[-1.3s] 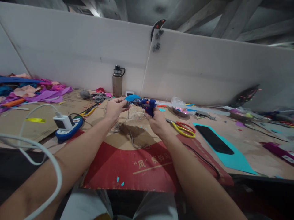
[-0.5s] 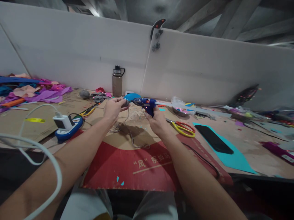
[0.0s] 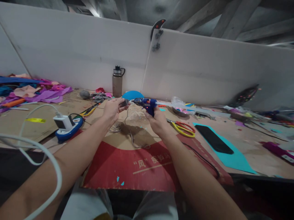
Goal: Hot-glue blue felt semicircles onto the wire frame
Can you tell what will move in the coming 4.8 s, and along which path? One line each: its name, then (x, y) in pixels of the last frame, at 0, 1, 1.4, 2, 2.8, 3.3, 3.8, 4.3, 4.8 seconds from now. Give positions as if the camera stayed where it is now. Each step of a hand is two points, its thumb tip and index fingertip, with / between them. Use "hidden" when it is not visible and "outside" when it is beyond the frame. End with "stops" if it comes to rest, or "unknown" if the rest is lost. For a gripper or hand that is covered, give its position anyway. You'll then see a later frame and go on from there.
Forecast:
blue felt crescent with gray yarn-wrapped base: (132, 96) (135, 99) (139, 98) (141, 98) (142, 99) (137, 97) (136, 96) (136, 99) (131, 97)
blue hot glue gun: (148, 104) (153, 118) stops
left hand: (125, 99)/(125, 100) (129, 101)/(128, 99) (131, 100)/(130, 100) (131, 101)/(132, 100) (139, 105)/(137, 103) (137, 106)/(136, 107) (137, 105)/(138, 105) (139, 106)/(137, 110) (133, 103)/(133, 105)
right hand: (146, 112)/(146, 105) (130, 104)/(134, 105) (138, 103)/(138, 104) (140, 102)/(138, 104) (140, 103)/(137, 104) (141, 105)/(141, 104) (141, 104)/(140, 106) (143, 105)/(142, 107) (142, 105)/(144, 102)

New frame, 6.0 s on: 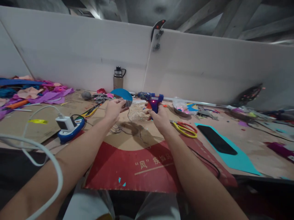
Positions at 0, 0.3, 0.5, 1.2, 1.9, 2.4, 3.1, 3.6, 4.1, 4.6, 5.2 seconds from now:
blue felt crescent with gray yarn-wrapped base: (123, 95) (124, 95) (125, 95) (125, 94) (124, 93) (124, 94) (132, 97) (132, 97) (133, 97) (136, 98) (145, 102)
blue hot glue gun: (153, 100) (149, 102) (149, 102) (149, 102) (150, 102) (151, 101) (144, 113) stops
left hand: (127, 100)/(126, 102) (128, 101)/(127, 104) (129, 101)/(128, 104) (129, 99)/(128, 103) (128, 99)/(127, 102) (128, 99)/(127, 101) (132, 103)/(132, 105) (134, 102)/(132, 104) (136, 103)/(134, 104) (136, 104)/(136, 105) (141, 108)/(140, 108)
right hand: (149, 110)/(149, 105) (146, 111)/(146, 104) (146, 110)/(147, 103) (148, 111)/(148, 102) (149, 110)/(149, 101) (150, 111)/(151, 103) (136, 107)/(140, 106) (142, 104)/(142, 106) (143, 104)/(141, 105) (142, 104)/(141, 107) (142, 106)/(139, 107)

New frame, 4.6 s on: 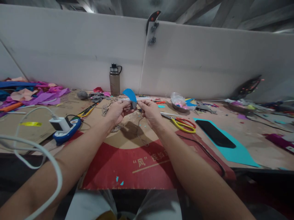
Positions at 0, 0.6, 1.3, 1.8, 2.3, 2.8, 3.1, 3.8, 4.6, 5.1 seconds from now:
blue felt crescent with gray yarn-wrapped base: (131, 96) (141, 99) (139, 100) (137, 96) (128, 92) (129, 94) (128, 95) stops
blue hot glue gun: (140, 111) (140, 111) (140, 111) (140, 111) (150, 113) (151, 106) (158, 95) (144, 98) stops
left hand: (132, 102)/(132, 103) (137, 106)/(137, 106) (134, 101)/(133, 102) (129, 98)/(128, 100) (119, 96)/(119, 97) (121, 97)/(121, 98) (120, 98)/(120, 99) (123, 99)/(122, 101) stops
right hand: (137, 102)/(137, 104) (138, 103)/(135, 104) (140, 104)/(140, 106) (136, 108)/(134, 110) (152, 111)/(153, 114) (154, 112)/(154, 113) (154, 107)/(154, 102) (144, 109)/(142, 100) stops

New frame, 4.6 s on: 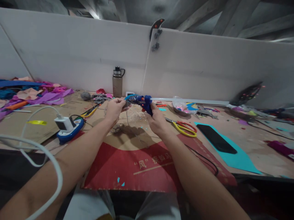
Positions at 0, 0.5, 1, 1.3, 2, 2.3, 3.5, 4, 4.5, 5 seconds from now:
blue felt crescent with gray yarn-wrapped base: (129, 98) (129, 97) (129, 96) (129, 96) (131, 95) (135, 97) (138, 103) (139, 105) (140, 103) (142, 103)
blue hot glue gun: (145, 101) (145, 102) (145, 102) (145, 102) (148, 106) (151, 115) hidden hidden hidden hidden
left hand: (127, 100)/(126, 102) (126, 99)/(125, 102) (125, 99)/(125, 102) (124, 99)/(123, 102) (123, 98)/(123, 100) (128, 100)/(127, 100) (135, 104)/(134, 105) (137, 106)/(135, 107) (136, 104)/(135, 106) (135, 104)/(134, 106)
right hand: (146, 112)/(143, 103) (146, 112)/(144, 102) (147, 113)/(144, 102) (147, 112)/(144, 104) (149, 115)/(148, 110) (151, 114)/(154, 114) (144, 101)/(143, 103) (146, 101)/(146, 103) (144, 107)/(144, 109) (140, 110)/(139, 112)

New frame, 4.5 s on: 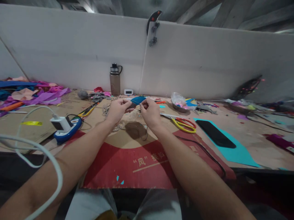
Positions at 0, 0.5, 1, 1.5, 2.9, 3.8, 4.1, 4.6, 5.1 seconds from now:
blue felt crescent with gray yarn-wrapped base: (138, 100) (140, 100) (136, 99) (137, 95) (140, 99) (141, 98) (142, 99) (142, 98) (144, 97)
right hand: (142, 104)/(142, 106) (138, 108)/(137, 110) (136, 106)/(131, 103) (136, 108)/(129, 106) (140, 109)/(134, 103) (141, 102)/(138, 104) (140, 102)/(141, 104) (139, 101)/(139, 105) (142, 101)/(143, 104)

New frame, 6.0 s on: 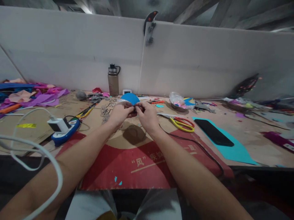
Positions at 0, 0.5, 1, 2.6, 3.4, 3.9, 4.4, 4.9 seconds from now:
blue felt crescent with gray yarn-wrapped base: (131, 99) (130, 97) (132, 97) (116, 92) (118, 96) (119, 95) stops
blue hot glue gun: hidden hidden hidden (149, 110) (144, 93) (143, 98) (143, 100) (141, 101)
left hand: (137, 107)/(135, 107) (133, 105)/(131, 105) (135, 105)/(133, 105) (120, 97)/(119, 99) (121, 101)/(119, 104) (123, 100)/(122, 103) stops
right hand: (137, 107)/(134, 106) (139, 105)/(139, 106) (140, 104)/(139, 108) (150, 113)/(151, 112) (141, 101)/(141, 97) (141, 106)/(139, 105) (141, 108)/(140, 102) (139, 108)/(139, 102)

